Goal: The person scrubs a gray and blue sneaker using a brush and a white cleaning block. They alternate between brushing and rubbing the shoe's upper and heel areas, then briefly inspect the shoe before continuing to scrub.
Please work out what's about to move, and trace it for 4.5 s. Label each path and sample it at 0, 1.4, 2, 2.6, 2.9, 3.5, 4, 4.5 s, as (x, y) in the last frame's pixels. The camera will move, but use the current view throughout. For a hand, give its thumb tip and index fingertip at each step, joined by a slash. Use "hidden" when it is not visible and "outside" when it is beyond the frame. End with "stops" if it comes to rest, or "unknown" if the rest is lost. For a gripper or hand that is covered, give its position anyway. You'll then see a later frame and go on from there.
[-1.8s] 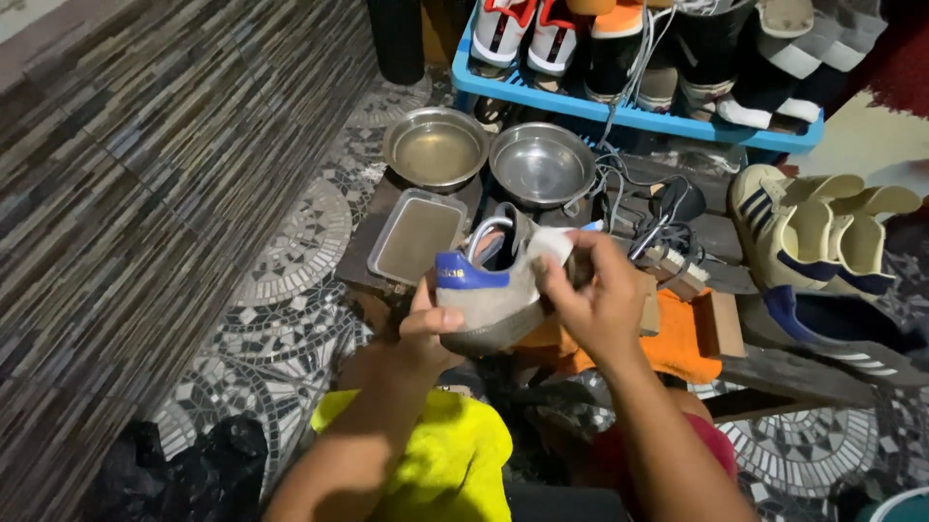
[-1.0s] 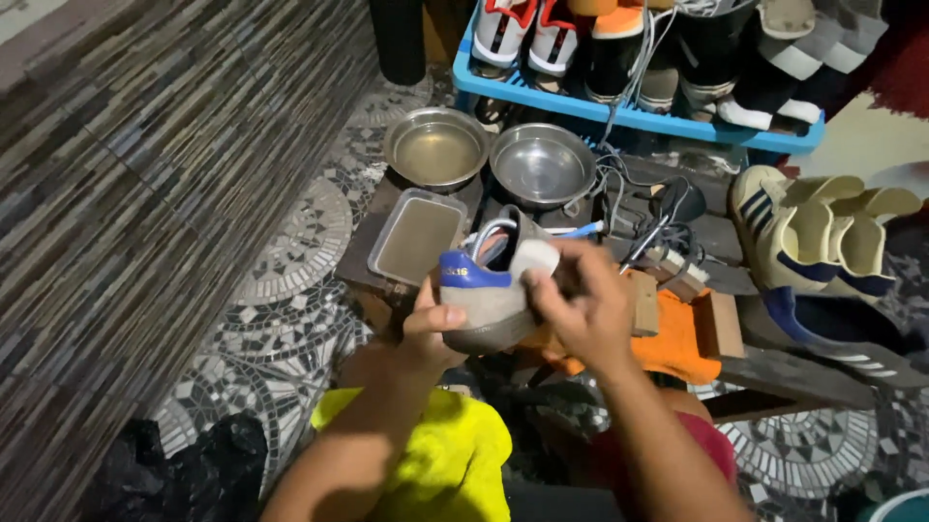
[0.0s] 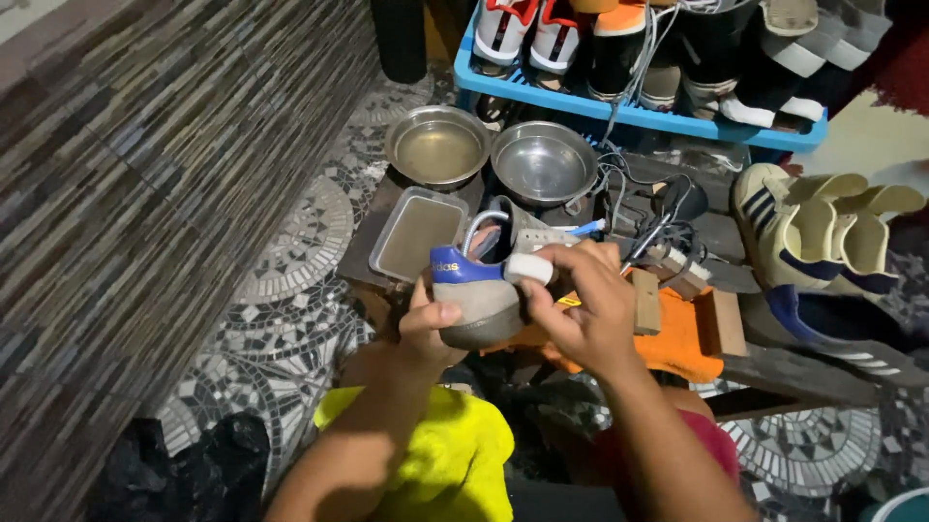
white cleaning block: (528, 268) (539, 266) (542, 240) (530, 272) (533, 269) stops
left hand: (464, 304)/(471, 252) (466, 308)/(486, 249) (464, 300)/(482, 245) (468, 299)/(482, 250) (467, 296)/(482, 250) (479, 325)/(470, 274) (487, 330)/(485, 282) (472, 327)/(466, 276)
right hand: (530, 276)/(539, 255) (541, 273)/(544, 251) (544, 259)/(550, 236) (536, 279)/(536, 252) (539, 274)/(538, 250) (537, 273)/(551, 253) (537, 267)/(552, 250) (540, 266)/(551, 244)

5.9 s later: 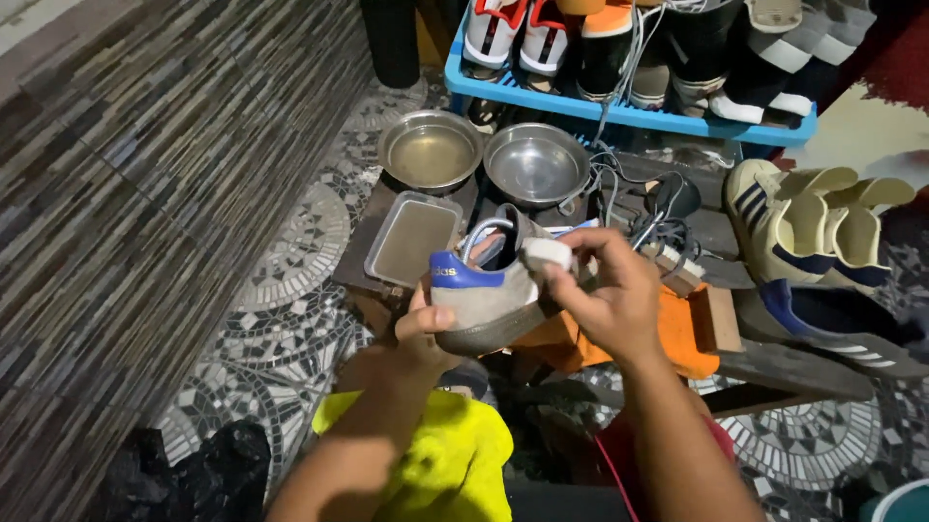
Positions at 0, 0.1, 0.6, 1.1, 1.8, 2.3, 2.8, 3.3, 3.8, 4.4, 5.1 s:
white cleaning block: (546, 254) (545, 251) (533, 267) (540, 264) (543, 257) (525, 272) (541, 246) (524, 261) (523, 270) (521, 270) (530, 274)
left hand: (465, 310)/(475, 253) (458, 306)/(465, 257) (461, 318)/(473, 266) (466, 311)/(483, 261) (461, 312)/(484, 253) (466, 326)/(465, 270) (464, 323)/(476, 263) (463, 321)/(471, 264) (465, 319)/(472, 269) (477, 331)/(467, 286) (472, 337)/(462, 283)
right hand: (547, 267)/(563, 243) (542, 266)/(557, 246) (534, 276)/(547, 257) (541, 276)/(545, 255) (546, 266)/(552, 248) (523, 278)/(542, 262) (537, 257)/(556, 247) (520, 271)/(542, 262) (524, 275)/(547, 266) stops

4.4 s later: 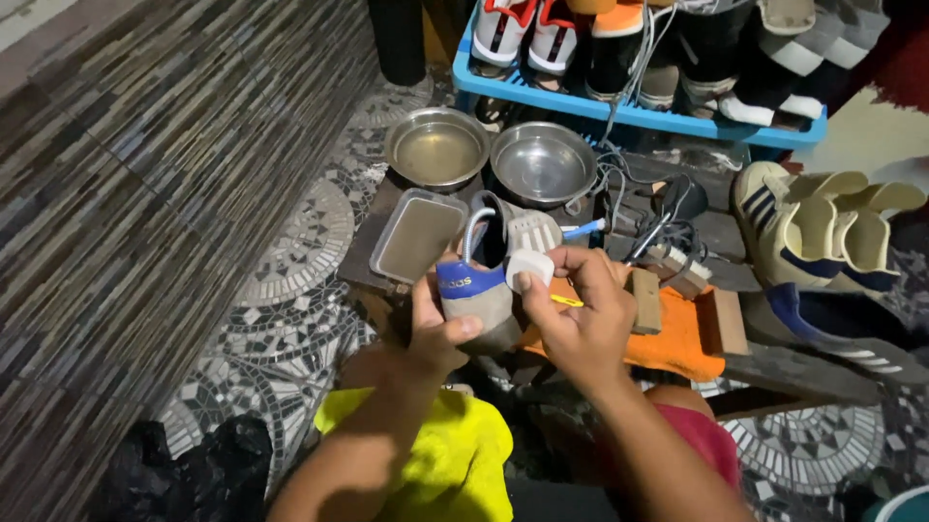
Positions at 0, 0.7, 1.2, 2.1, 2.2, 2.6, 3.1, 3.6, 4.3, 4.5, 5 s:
gray sneaker with blue heel: (491, 278) (493, 284) (491, 290) (497, 288) (499, 286) (502, 290) (501, 291) (502, 292) (520, 271) (543, 273) (556, 273)
white cleaning block: (528, 270) (537, 274) (548, 252) (542, 288) (549, 268) (564, 245) (549, 263) (544, 282) (691, 286) (686, 316) (685, 301)
left hand: (484, 330)/(473, 285) (478, 336)/(469, 282) (465, 319)/(480, 259) (465, 318)/(490, 259) (472, 320)/(498, 261) (466, 311)/(489, 254) (469, 324)/(488, 275) (471, 316)/(494, 264) (454, 288)/(480, 233) (479, 286)/(504, 234) (498, 295)/(516, 242)
right hand: (529, 275)/(553, 268) (531, 282)/(555, 267) (544, 261)/(565, 249) (537, 295)/(551, 274) (548, 280)/(562, 257) (554, 258)/(573, 241) (544, 273)/(558, 252) (542, 289)/(554, 267) (684, 287)/(697, 281) (679, 309)/(688, 303) (738, 311)/(740, 318)

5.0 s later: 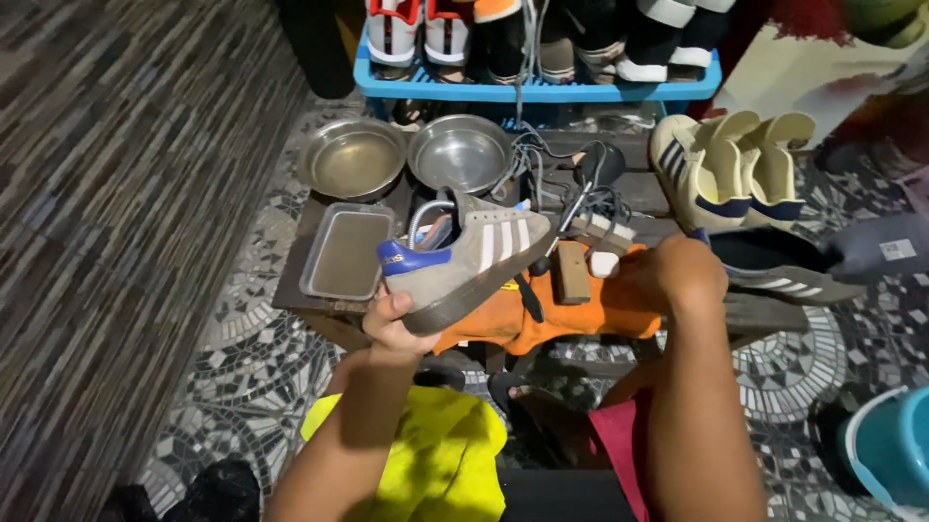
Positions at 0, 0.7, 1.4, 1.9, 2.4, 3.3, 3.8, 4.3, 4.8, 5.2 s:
gray sneaker with blue heel: (462, 262) (421, 262) (403, 286) (419, 284) (404, 286) (413, 283) (426, 290) (429, 294) (430, 292) (404, 285)
wooden brush with yellow bristles: hidden (453, 287) (449, 259) (474, 234) (454, 285) (447, 278) (474, 230) (488, 212) (490, 228) (463, 271)
left hand: (410, 295)/(414, 240) (397, 313)/(391, 259) (382, 318)/(385, 263) (390, 311)/(400, 249) (387, 317)/(402, 258) (390, 323)/(393, 263) (414, 346)/(420, 290) (431, 326)/(430, 299) (408, 356)/(419, 294) (381, 313)/(379, 258)
right hand: (666, 263)/(671, 268) (482, 293)/(478, 254) (473, 275)/(469, 261) (506, 247)/(491, 253) (494, 275)/(476, 291) (467, 288)/(473, 267) (484, 233)/(496, 233) (500, 216)/(517, 222) (498, 229)/(511, 226) (503, 259)/(489, 219)

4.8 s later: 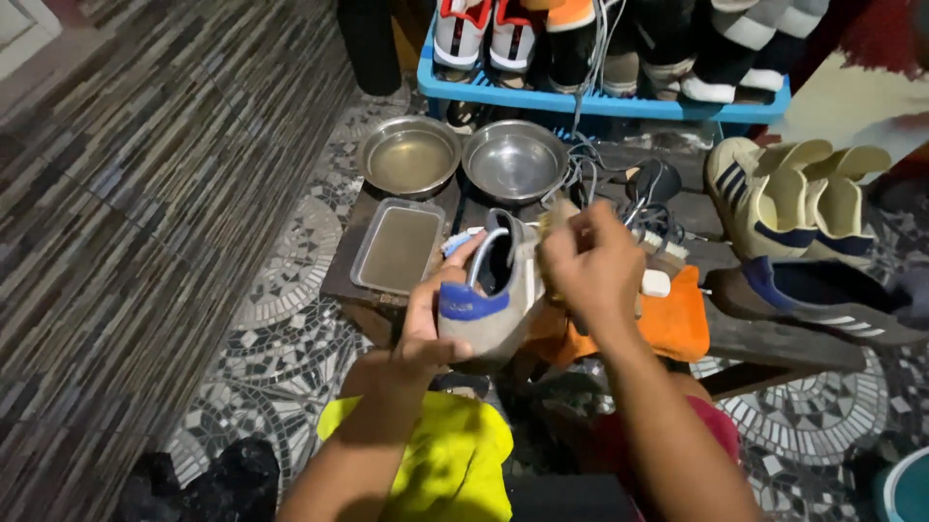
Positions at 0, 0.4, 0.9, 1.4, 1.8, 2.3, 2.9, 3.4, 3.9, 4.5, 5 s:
gray sneaker with blue heel: (493, 290) (471, 281) (483, 282) (485, 286) (488, 276) (480, 287) (470, 286) (478, 286) (469, 286) (479, 285) (503, 277)
wooden brush with yellow bristles: (557, 232) (532, 272) (547, 275) (551, 278) (581, 249) (556, 259) (513, 282) (543, 240) (507, 280) (543, 242) (650, 240)
left hand: (470, 352)/(480, 291) (447, 306)/(448, 252) (465, 318)/(455, 263) (459, 313)/(460, 255) (443, 313)/(449, 249) (454, 335)/(445, 284) (449, 317)/(459, 259) (447, 320)/(460, 261) (448, 313)/(464, 265) (443, 313)/(460, 255) (439, 312)/(452, 253)
right hand: (555, 233)/(569, 232) (562, 264)/(552, 223) (536, 284)/(550, 256) (551, 262)/(556, 242) (589, 232)/(596, 219) (554, 253)/(566, 230) (539, 279)/(515, 255) (557, 266)/(542, 232) (540, 286)/(514, 261) (570, 259)/(550, 232) (644, 239)/(668, 221)

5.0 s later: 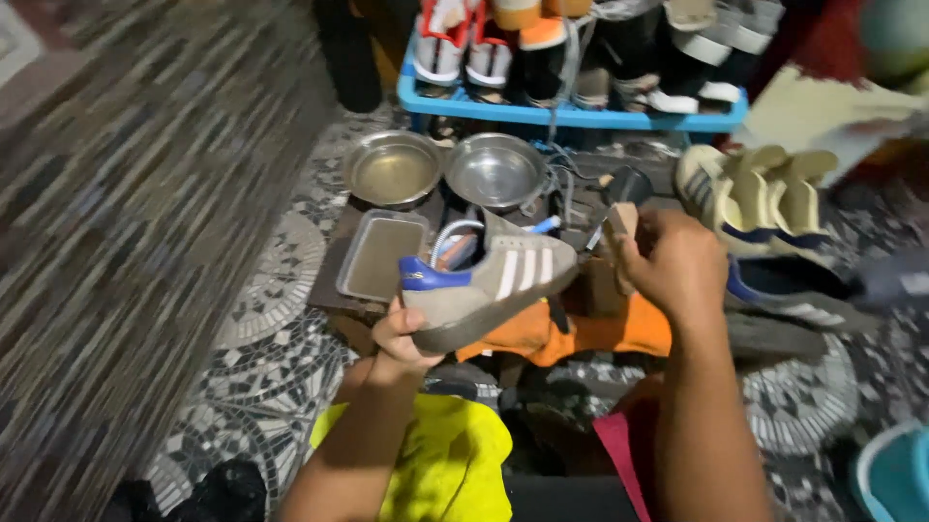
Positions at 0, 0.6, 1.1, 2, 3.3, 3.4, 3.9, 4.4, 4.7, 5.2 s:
gray sneaker with blue heel: (486, 283) (518, 265) (482, 265) (448, 257) (445, 268) (440, 270) (444, 270) (451, 256) (455, 235) (447, 234)
white cleaning block: (636, 281) (636, 281) (636, 281) (636, 281) hidden hidden hidden (611, 223) (579, 213) (513, 248)
wooden brush with yellow bristles: (623, 244) (647, 272) (672, 300) stops
left hand: (426, 319)/(437, 261) (423, 272)/(458, 229) (475, 279)/(466, 255) (408, 248)/(453, 224) (411, 224)/(477, 221) (400, 233)/(474, 227) (393, 235)/(478, 222) (398, 221)/(460, 223) (407, 199)/(463, 204) (406, 207)/(454, 209)
right hand: (618, 244)/(639, 226) (659, 276)/(667, 276) (494, 366)/(506, 239) (527, 273)/(499, 241) (635, 316)/(636, 284) (636, 310)/(640, 284) (654, 277)/(647, 285) (606, 240)/(616, 206) (563, 231)/(568, 187) (499, 265)/(526, 222)

